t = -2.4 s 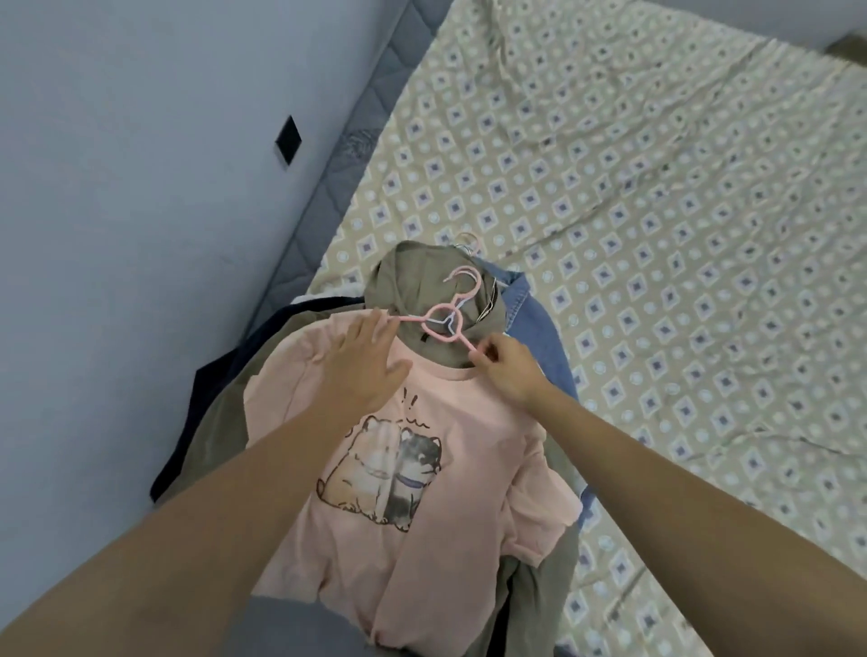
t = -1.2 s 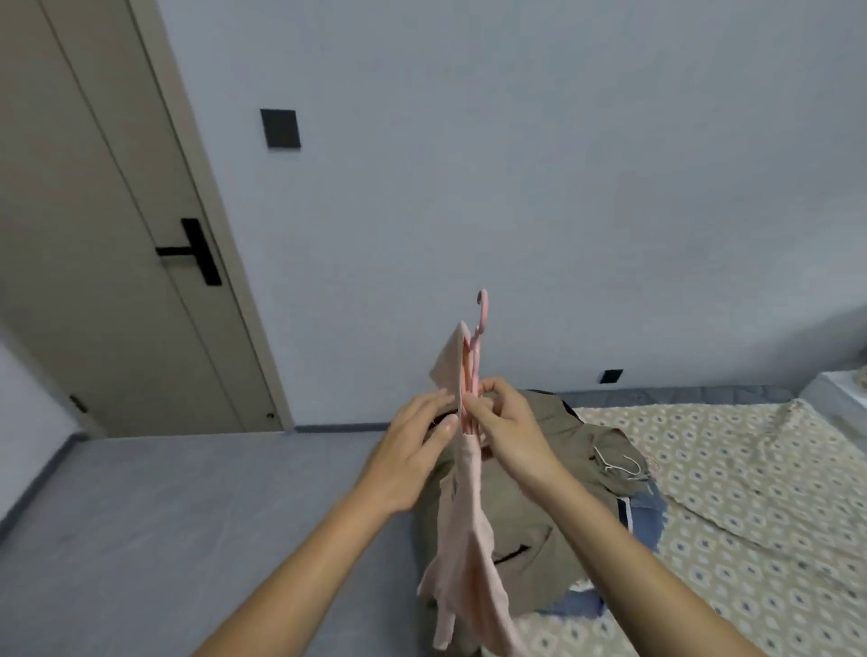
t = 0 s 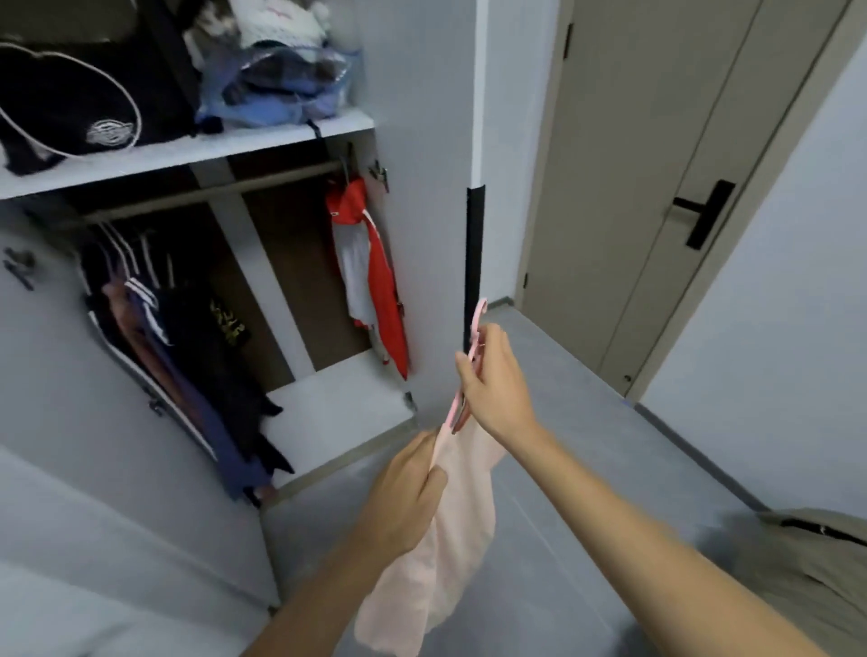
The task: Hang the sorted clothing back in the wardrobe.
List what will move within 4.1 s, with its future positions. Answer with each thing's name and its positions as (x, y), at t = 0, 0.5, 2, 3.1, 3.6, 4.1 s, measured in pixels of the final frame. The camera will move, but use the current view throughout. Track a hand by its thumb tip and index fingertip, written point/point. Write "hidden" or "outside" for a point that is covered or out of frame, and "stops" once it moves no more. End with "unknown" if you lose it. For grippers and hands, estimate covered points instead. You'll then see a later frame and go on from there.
pink cat T-shirt on pink hanger: (440, 522) (350, 445) (306, 275) (332, 273) (332, 244) (306, 229)
left hand: (439, 461)/(442, 436) (382, 406)/(362, 368) (305, 243)/(300, 242) (335, 240)/(333, 228) (316, 231)/(306, 222) (285, 250)/(271, 239)
right hand: (458, 353)/(468, 347) (345, 288)/(329, 306) (299, 177)/(302, 182) (327, 175)/(325, 161) (324, 190)/(329, 178) (309, 231)/(312, 211)

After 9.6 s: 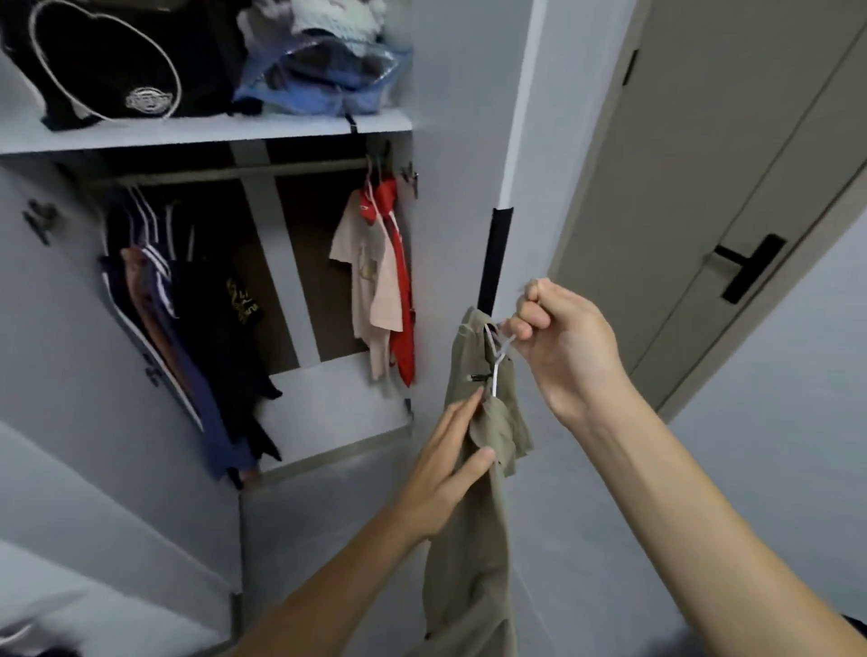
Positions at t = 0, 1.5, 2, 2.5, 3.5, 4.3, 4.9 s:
olive hooded jacket on white hanger: (471, 522) (295, 328) (300, 285) (308, 283) (323, 276) (355, 262) (326, 218)
left hand: (492, 441)/(477, 388) (283, 303)/(280, 284) (287, 266)/(286, 251) (296, 245)/(289, 233) (313, 244)/(308, 237) (347, 234)/(337, 226) (357, 266)/(368, 238)
right hand: (534, 287)/(533, 302) (310, 187)/(306, 189) (319, 177)/(311, 175) (329, 176)/(319, 171) (325, 166)/(324, 158) (346, 180)/(356, 176) (374, 247)/(391, 225)

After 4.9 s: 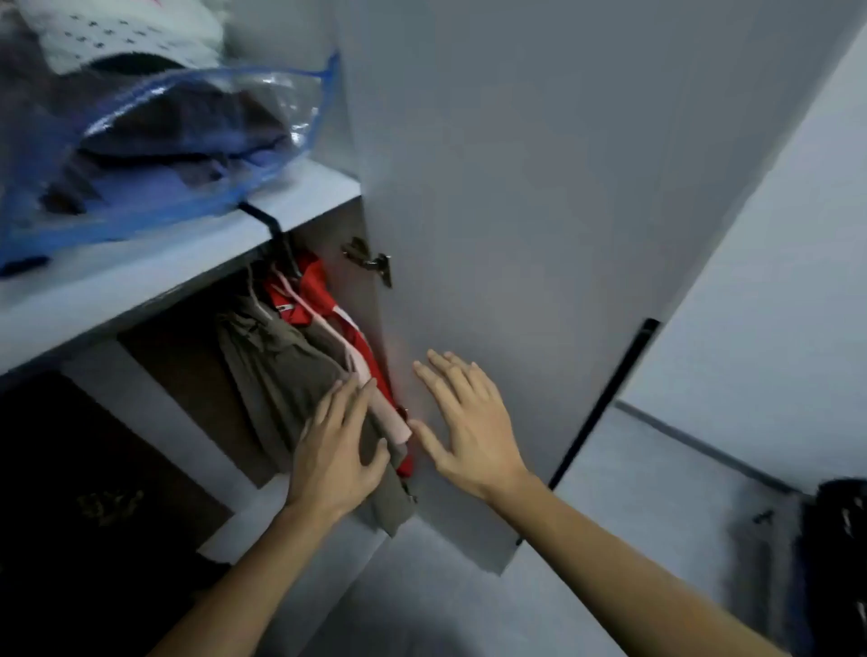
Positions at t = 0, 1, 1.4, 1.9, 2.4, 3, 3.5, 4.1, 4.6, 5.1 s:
navy velvet pajama top on hanger: hidden outside outside outside outside outside outside outside outside (828, 640)
left hand: (384, 443)/(371, 384) outside outside outside outside outside outside outside outside outside
right hand: (416, 413)/(422, 364) outside outside outside outside outside outside outside outside outside

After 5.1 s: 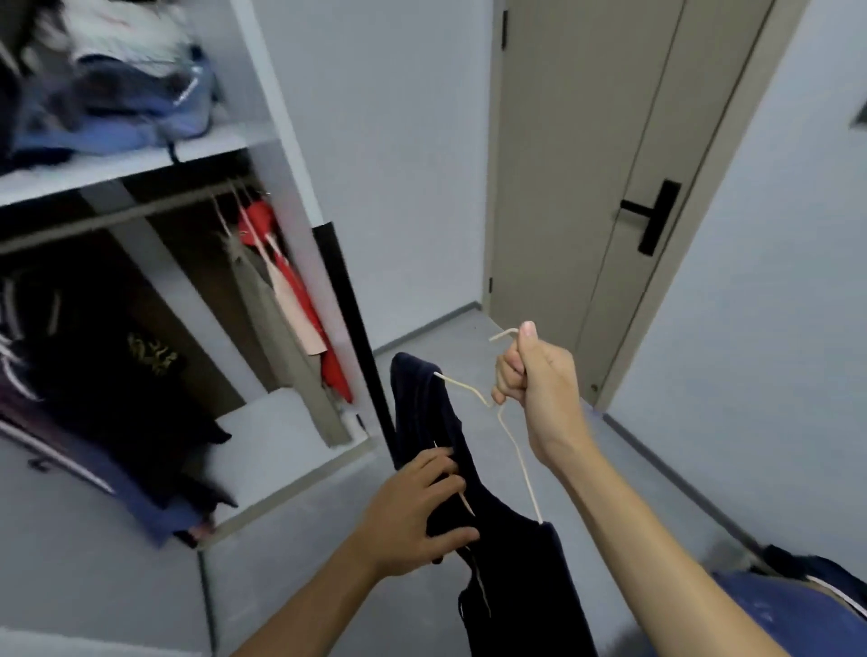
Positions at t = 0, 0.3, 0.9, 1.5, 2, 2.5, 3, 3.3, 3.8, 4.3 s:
navy velvet pajama top on hanger: (494, 542) (358, 541) (198, 425) (196, 346) (198, 324) (195, 329) (190, 327) (200, 324) (219, 302) (171, 291)
left hand: (480, 524)/(463, 492) (310, 554)/(312, 510) (168, 413)/(175, 382) (151, 328)/(154, 309) (156, 294)/(154, 280) (153, 294)/(151, 281) (161, 298)/(159, 286) (176, 296)/(172, 283) (200, 287)/(191, 267) (126, 307)/(106, 282)
right hand: (524, 323)/(531, 377) (289, 349)/(293, 397) (162, 253)/(149, 285) (130, 204)/(126, 230) (127, 193)/(119, 213) (140, 198)/(154, 211) (144, 208)/(155, 205) (149, 206)/(160, 205) (177, 217)/(187, 200) (171, 264)/(178, 235)

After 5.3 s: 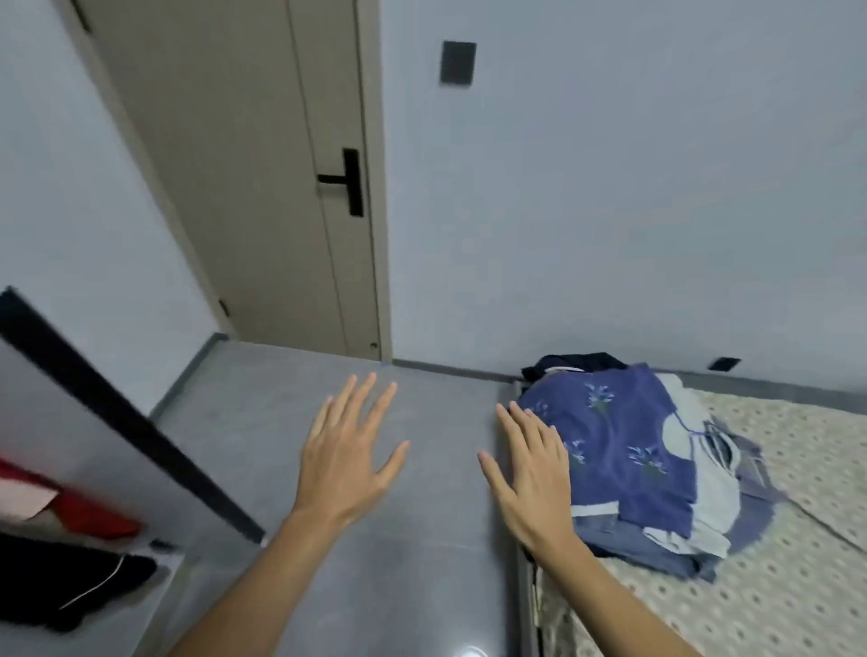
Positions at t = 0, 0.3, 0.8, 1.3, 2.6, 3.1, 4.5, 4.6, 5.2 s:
blue floral top on blue hanger: (616, 444) (616, 444) (616, 444) (616, 444) (649, 415) (675, 373) (315, 620) outside outside
left hand: (402, 444)/(388, 386) (576, 424)/(564, 374) (687, 382)/(689, 356) (677, 423)/(683, 418) (665, 426)/(684, 424) (665, 369)/(667, 344) outside/(240, 627) outside outside
right hand: (486, 452)/(501, 410) (668, 445)/(683, 414) (765, 431)/(780, 425) (715, 427)/(723, 435) (743, 385)/(729, 392) (709, 267)/(700, 280) (156, 471)/(192, 501) (40, 544)/(97, 566) outside

